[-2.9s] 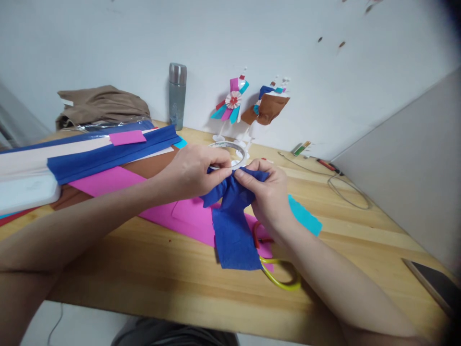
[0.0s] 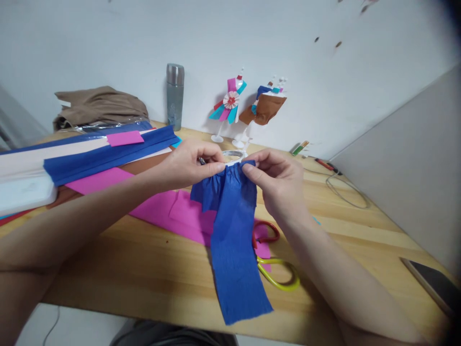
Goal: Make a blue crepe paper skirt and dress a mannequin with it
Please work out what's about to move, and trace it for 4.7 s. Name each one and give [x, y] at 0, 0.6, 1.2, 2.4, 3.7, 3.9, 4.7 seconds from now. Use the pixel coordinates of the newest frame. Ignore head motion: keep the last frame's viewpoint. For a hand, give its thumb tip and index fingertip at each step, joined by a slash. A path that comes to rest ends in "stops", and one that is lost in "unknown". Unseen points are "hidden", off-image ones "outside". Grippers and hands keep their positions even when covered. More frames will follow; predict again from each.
gathered blue crepe paper skirt: [226, 190] [226, 196] [224, 190] [206, 187] [186, 165] [186, 165] [210, 161]
blue crepe paper strip: [237, 274] [238, 275] [241, 269] [225, 271] [195, 241] [192, 245] [200, 238]
scissors with red and yellow handles: [262, 257] [262, 257] [262, 257] [262, 257] [256, 255] [268, 250] [269, 197]
left hand: [223, 168]/[222, 173] [225, 173]/[221, 179] [224, 168]/[220, 172] [212, 166]/[205, 168] [197, 140]/[186, 141] [199, 143]/[186, 143] [225, 138]/[211, 139]
right hand: [239, 164]/[246, 169] [232, 170]/[250, 173] [237, 166]/[247, 171] [220, 184]/[229, 189] [271, 257]/[240, 240] [280, 253]/[253, 238] [277, 220]/[240, 195]

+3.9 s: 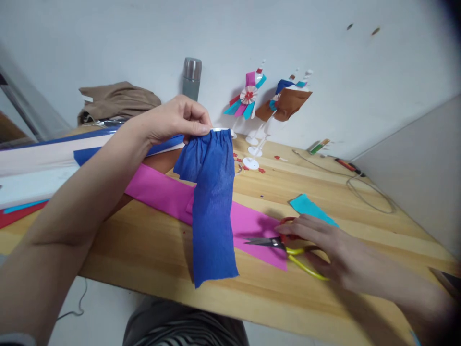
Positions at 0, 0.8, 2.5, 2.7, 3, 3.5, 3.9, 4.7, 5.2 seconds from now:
gathered blue crepe paper skirt: [207, 160] [229, 156] [234, 156] [234, 157] [231, 158] [231, 157] [240, 153] [243, 158] [241, 158]
blue crepe paper strip: [213, 235] [218, 230] [225, 227] [222, 227] [225, 232] [232, 226] [228, 225] [226, 228] [227, 230]
scissors with red and yellow handles: [287, 246] [296, 193] [284, 191] [284, 192] [286, 193] [297, 190] [290, 191] [286, 192] [285, 191]
left hand: [223, 137]/[207, 137] [246, 133]/[231, 134] [250, 136]/[237, 136] [251, 137]/[236, 136] [249, 139]/[234, 138] [248, 138]/[234, 137] [254, 131]/[240, 131] [259, 138]/[243, 138] [256, 141]/[242, 138]
right hand: [296, 250]/[269, 234] [299, 217]/[258, 191] [278, 213]/[258, 196] [276, 209]/[260, 197] [279, 212]/[260, 196] [295, 215]/[276, 199] [287, 215]/[267, 199] [292, 219]/[256, 201] [288, 219]/[270, 205]

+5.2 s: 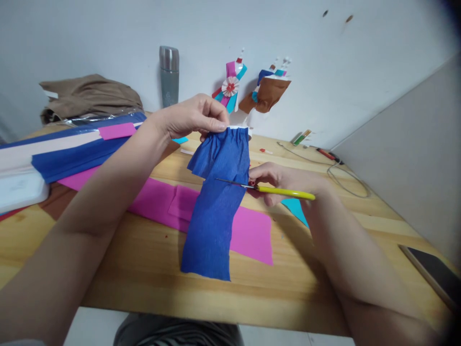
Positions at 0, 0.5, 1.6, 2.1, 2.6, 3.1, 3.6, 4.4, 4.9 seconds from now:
gathered blue crepe paper skirt: [221, 155] [217, 155] [224, 159] [221, 161] [217, 159] [217, 157] [213, 156] stops
blue crepe paper strip: [210, 232] [209, 228] [204, 233] [205, 230] [206, 230] [200, 233] [200, 235] [199, 236] [194, 226]
scissors with red and yellow handles: [263, 188] [263, 189] [262, 189] [260, 189] [258, 188] [258, 187] [255, 188] [251, 188] [251, 188]
left hand: [234, 135]/[221, 133] [225, 133]/[216, 134] [227, 136]/[224, 139] [223, 137]/[223, 141] [221, 138]/[221, 141] [221, 136]/[221, 139] [218, 135]/[218, 139] stops
right hand: [270, 216]/[253, 201] [266, 215]/[249, 198] [271, 212]/[241, 200] [265, 213]/[244, 201] [256, 205]/[244, 199] [261, 206]/[244, 199] [253, 203]/[243, 198] [245, 204]/[242, 201] [245, 205]/[243, 201]

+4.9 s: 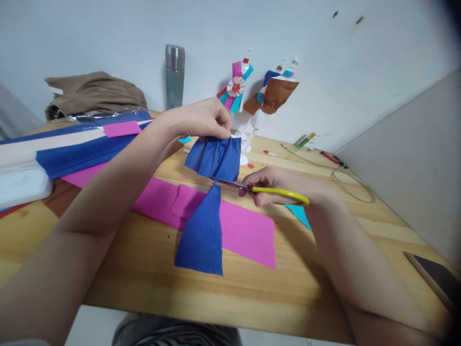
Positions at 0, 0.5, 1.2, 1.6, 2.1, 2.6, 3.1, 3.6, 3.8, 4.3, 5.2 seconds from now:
gathered blue crepe paper skirt: [215, 159] [213, 156] [222, 152] [228, 153] [230, 146] [231, 149] [230, 142] [230, 153] [231, 173] [240, 182] [248, 158]
scissors with red and yellow handles: [257, 189] [262, 198] [227, 220] stops
left hand: [223, 138]/[222, 142] [221, 134]/[220, 138] [223, 125]/[221, 127] [232, 129]/[232, 134] [230, 121]/[231, 127] [237, 127]/[235, 132] [232, 119]/[231, 123] [233, 127]/[232, 133] [240, 147]/[239, 151] [242, 158]/[248, 155] [244, 121]/[240, 120]
right hand: [249, 206]/[246, 202] [255, 219]/[248, 209] [247, 216]/[235, 213] [246, 156]/[250, 143] [239, 167]/[249, 132] [236, 170]/[239, 167] [247, 164]/[247, 161] [268, 152]/[269, 149] [271, 147]/[254, 143] [266, 155]/[257, 166] [292, 145]/[276, 148]

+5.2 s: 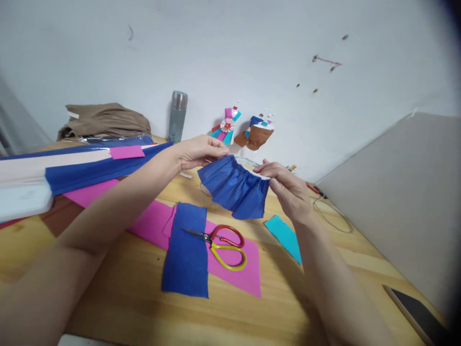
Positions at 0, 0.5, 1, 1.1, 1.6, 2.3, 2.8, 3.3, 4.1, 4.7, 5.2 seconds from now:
gathered blue crepe paper skirt: [235, 187] [234, 187] [234, 191] [235, 193] [216, 199] [218, 195] [223, 192] [222, 193] [226, 198] stops
left hand: [233, 157]/[229, 157] [227, 161]/[224, 157] [223, 167]/[227, 162] [222, 172]/[225, 168] [213, 177]/[214, 174] [213, 170]/[217, 168] [212, 167]/[217, 165] [215, 169]/[216, 165] [218, 174]/[221, 171] stops
right hand: [268, 180]/[257, 181] [267, 179]/[257, 181] [262, 178]/[253, 183] [260, 178]/[251, 184] [237, 197]/[233, 197] [241, 189]/[234, 194] [247, 186]/[242, 193] [245, 185]/[247, 198] [256, 181]/[243, 196] unknown

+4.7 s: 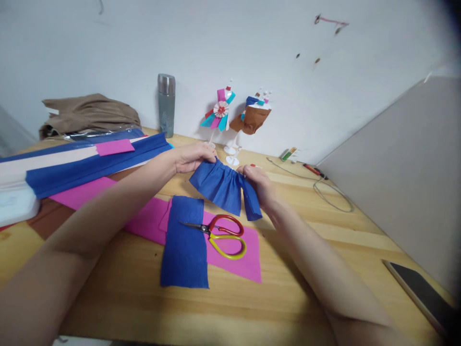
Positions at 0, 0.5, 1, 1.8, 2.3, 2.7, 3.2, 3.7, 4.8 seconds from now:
gathered blue crepe paper skirt: [224, 187] [220, 188] [212, 189] [218, 181] [257, 173] [254, 162] [253, 150] [251, 145] [253, 144]
left hand: [214, 164]/[215, 159] [212, 166]/[213, 163] [208, 163]/[212, 163] [204, 155]/[207, 152] [236, 149]/[230, 151] [241, 137]/[237, 140] [245, 130]/[237, 132] [243, 127]/[237, 129] [239, 127]/[238, 126]

